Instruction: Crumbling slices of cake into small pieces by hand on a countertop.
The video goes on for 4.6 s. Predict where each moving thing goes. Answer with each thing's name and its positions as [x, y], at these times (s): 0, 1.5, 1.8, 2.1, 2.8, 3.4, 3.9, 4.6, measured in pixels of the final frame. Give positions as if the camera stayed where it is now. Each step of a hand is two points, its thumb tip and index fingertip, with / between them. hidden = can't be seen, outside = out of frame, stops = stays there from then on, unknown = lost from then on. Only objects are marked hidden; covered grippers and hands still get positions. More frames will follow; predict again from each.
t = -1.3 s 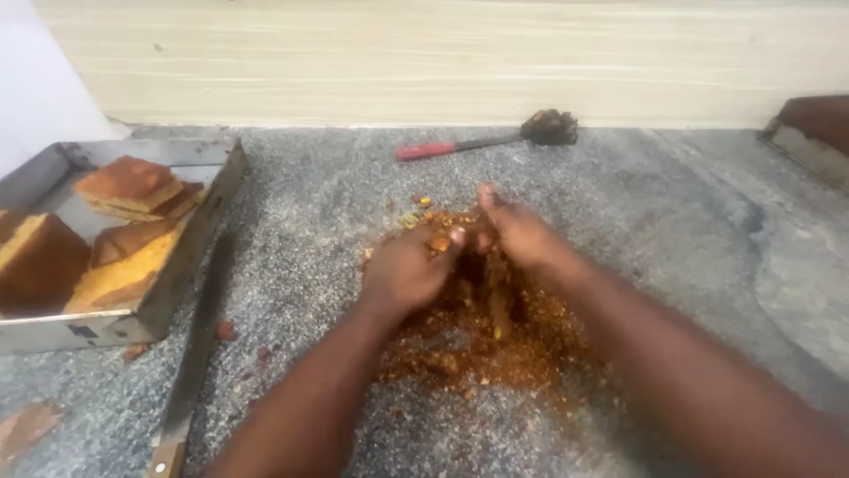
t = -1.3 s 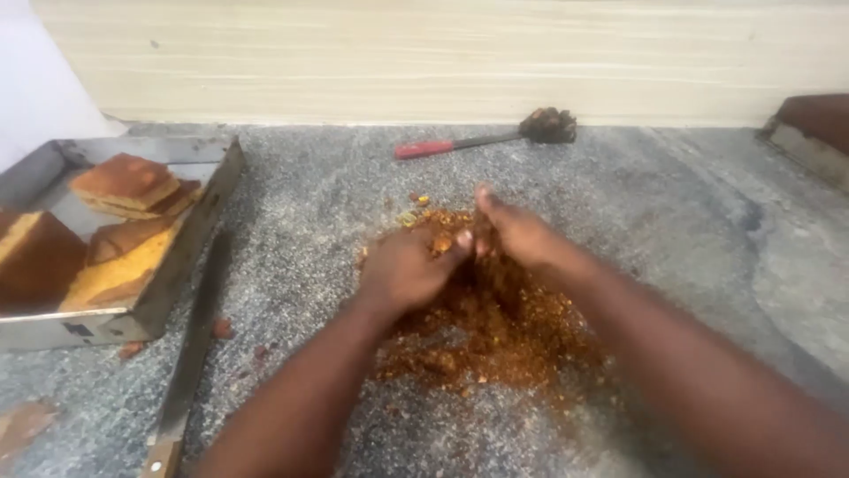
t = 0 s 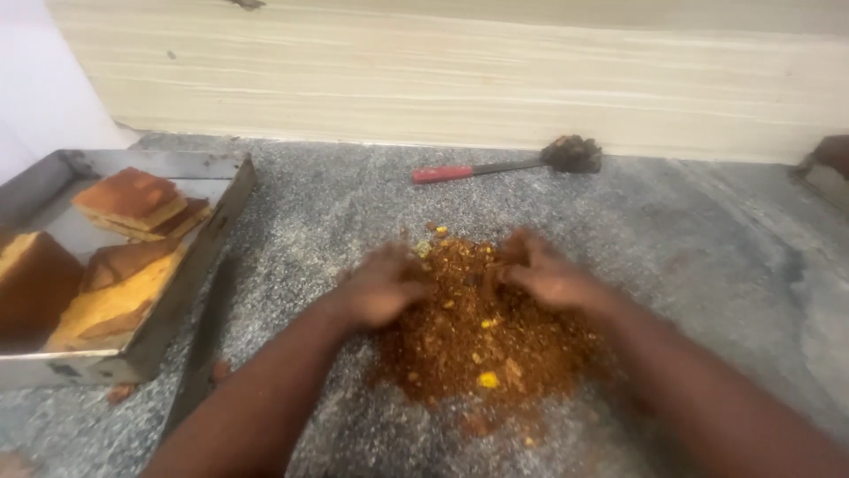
pile of brown cake crumbs: [478, 325] [495, 398] [488, 380] [497, 320] [489, 312] [492, 325] [512, 341] [511, 340]
left hand: [434, 289]/[418, 257] [504, 303]/[475, 322] outside/[406, 351] [521, 422]/[497, 329] [442, 269]/[413, 232] [483, 267]/[490, 263] [465, 343]/[489, 290] [459, 256]/[471, 220]
right hand: [499, 267]/[509, 232] [525, 303]/[531, 319] outside/[560, 379] [506, 371]/[498, 322] [532, 264]/[550, 236] [510, 278]/[490, 253] [529, 334]/[511, 301] [570, 253]/[566, 239]

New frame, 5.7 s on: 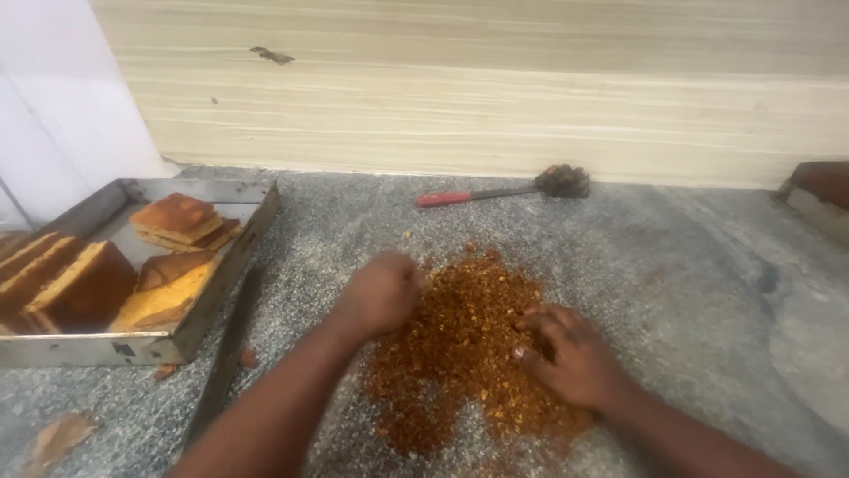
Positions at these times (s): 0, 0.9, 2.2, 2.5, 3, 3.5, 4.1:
pile of brown cake crumbs: [471, 343] [458, 323] [484, 312] [485, 323] [476, 371] [484, 307] [481, 323]
left hand: [415, 278]/[411, 300] [447, 423]/[404, 327] [478, 245]/[476, 228] [468, 296]/[456, 274] outside/[437, 407] [475, 254]/[430, 231] [490, 291]/[488, 273]
right hand: [519, 355]/[525, 322] [507, 412]/[501, 321] [491, 248]/[492, 230] [504, 299]/[506, 276] [505, 470]/[533, 403] [490, 242]/[513, 240] [478, 273]/[471, 298]

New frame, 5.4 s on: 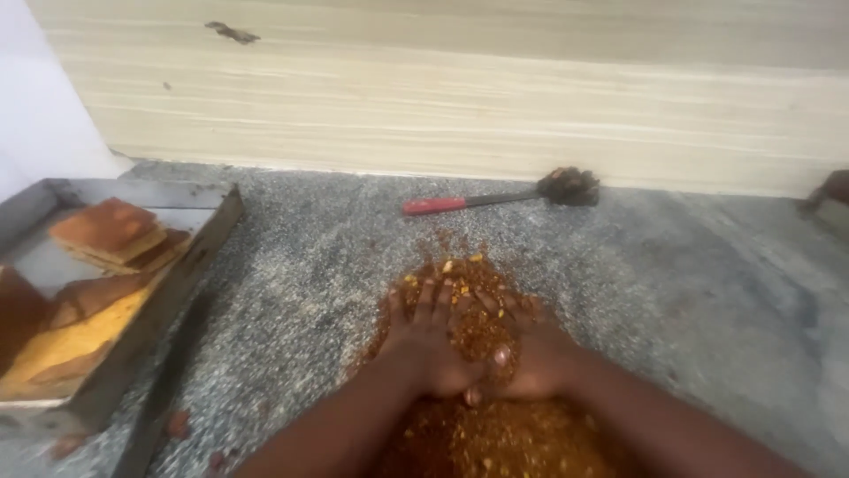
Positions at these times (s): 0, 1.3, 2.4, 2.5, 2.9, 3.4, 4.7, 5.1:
pile of brown cake crumbs: [480, 385] [462, 363] [481, 373] [482, 366] [464, 357] [472, 385] [496, 398] [518, 402]
left hand: [503, 364]/[467, 298] [461, 417]/[423, 333] outside/[470, 415] [457, 472]/[440, 476] [425, 257]/[405, 255] [479, 464]/[475, 363] [462, 355]/[461, 351] [509, 386]/[471, 364]
right hand: [467, 397]/[475, 319] [506, 378]/[534, 311] outside/[502, 411] [548, 473]/[532, 440] [494, 282]/[507, 251] [507, 450]/[493, 388] [528, 347]/[520, 333] [551, 320]/[556, 312]

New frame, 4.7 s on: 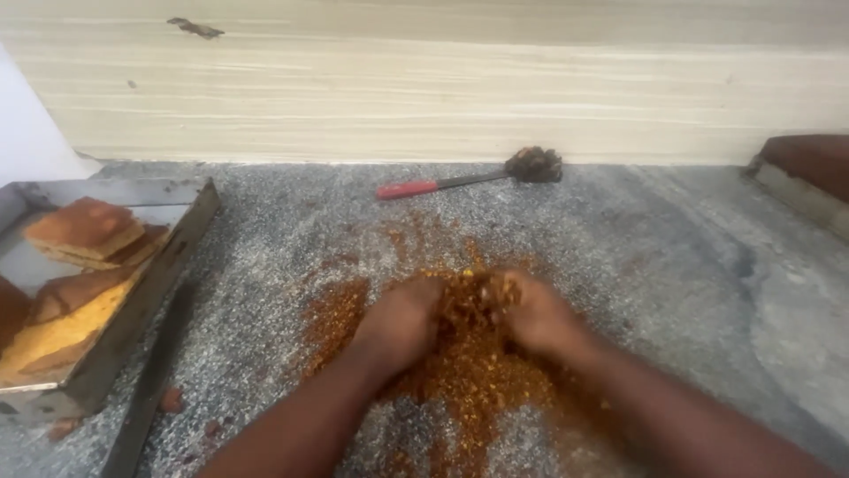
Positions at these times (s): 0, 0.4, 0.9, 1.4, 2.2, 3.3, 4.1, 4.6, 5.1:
pile of brown cake crumbs: [467, 348] [484, 345] [465, 383] [455, 357] [453, 344] [449, 338] [463, 338] [489, 315] [454, 318]
left hand: [434, 311]/[433, 310] [473, 326]/[441, 316] [466, 321]/[449, 285] [491, 386]/[452, 273] [476, 412]/[457, 335] [391, 272]/[363, 246] [469, 387]/[447, 318] [466, 247]/[440, 281] [415, 379]/[405, 338]
right hand: [492, 301]/[486, 291] [508, 272]/[515, 269] [451, 322]/[456, 294] [478, 419]/[483, 329] [507, 385]/[488, 340] [505, 284]/[520, 278] [482, 381]/[490, 310] [501, 244]/[515, 262] [483, 407]/[503, 323]

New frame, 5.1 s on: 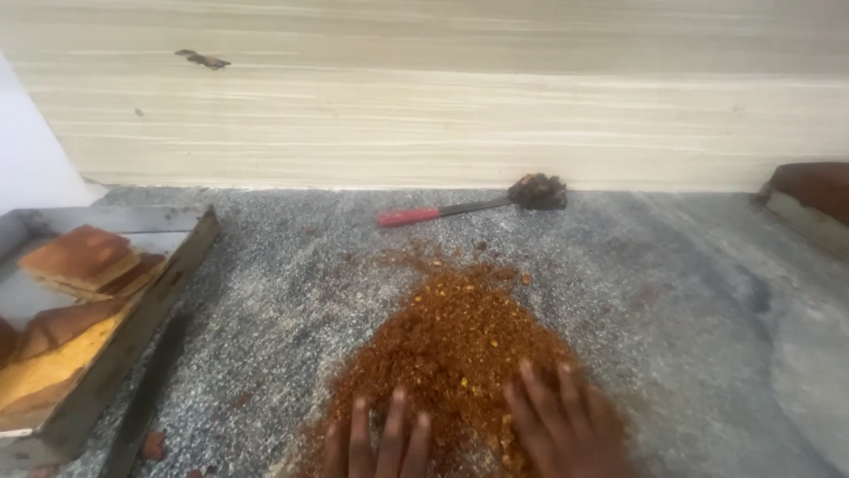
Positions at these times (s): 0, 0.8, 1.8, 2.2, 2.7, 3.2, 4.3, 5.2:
pile of brown cake crumbs: [462, 372] [485, 376] [478, 395] [473, 359] [481, 375] [484, 389] [476, 403] [491, 413]
left hand: [420, 438]/[408, 397] [488, 334]/[464, 297] outside/[408, 403] [476, 358]/[428, 298] [477, 300]/[480, 304] [496, 448]/[478, 358] [451, 308]/[444, 290] [470, 312]/[455, 336]
right hand: [495, 473]/[514, 381] [473, 332]/[473, 297] [528, 458]/[525, 395] [487, 325]/[507, 291] [469, 294]/[464, 310] [509, 417]/[488, 359] [461, 319]/[465, 296] [508, 291]/[514, 331]

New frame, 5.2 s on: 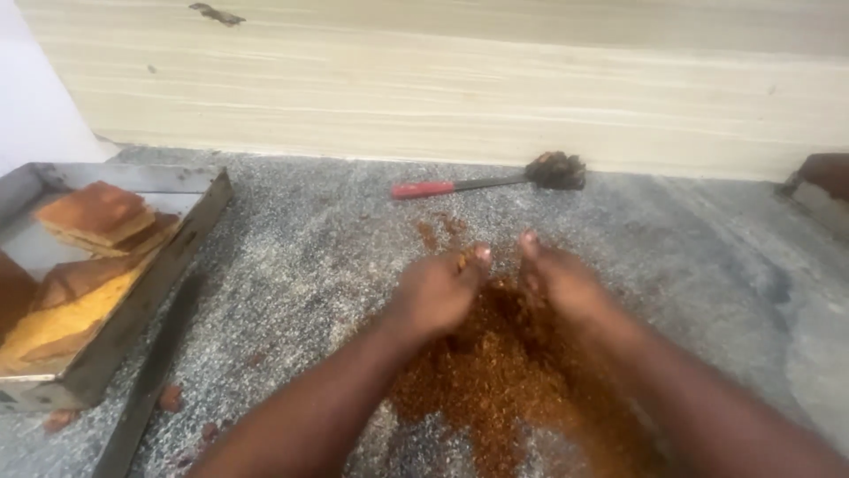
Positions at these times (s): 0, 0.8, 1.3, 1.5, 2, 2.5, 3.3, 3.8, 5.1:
pile of brown cake crumbs: [497, 356] [498, 350] [486, 366] [484, 351] [481, 363] [472, 364] [468, 370] [449, 363] [480, 349]
left hand: [486, 257]/[468, 283] [502, 278]/[484, 265] [506, 307]/[477, 261] [478, 348]/[455, 291] [455, 296]/[425, 253] [420, 258]/[388, 227] [395, 379]/[374, 319] [417, 327]/[402, 281] [449, 268]/[418, 236]
right hand: [524, 243]/[526, 283] [507, 278]/[499, 260] [517, 389]/[522, 315] [523, 394]/[528, 317] [515, 384]/[525, 314] [514, 377]/[525, 309] [480, 358]/[490, 291] [455, 343]/[467, 283] [512, 326]/[529, 270]

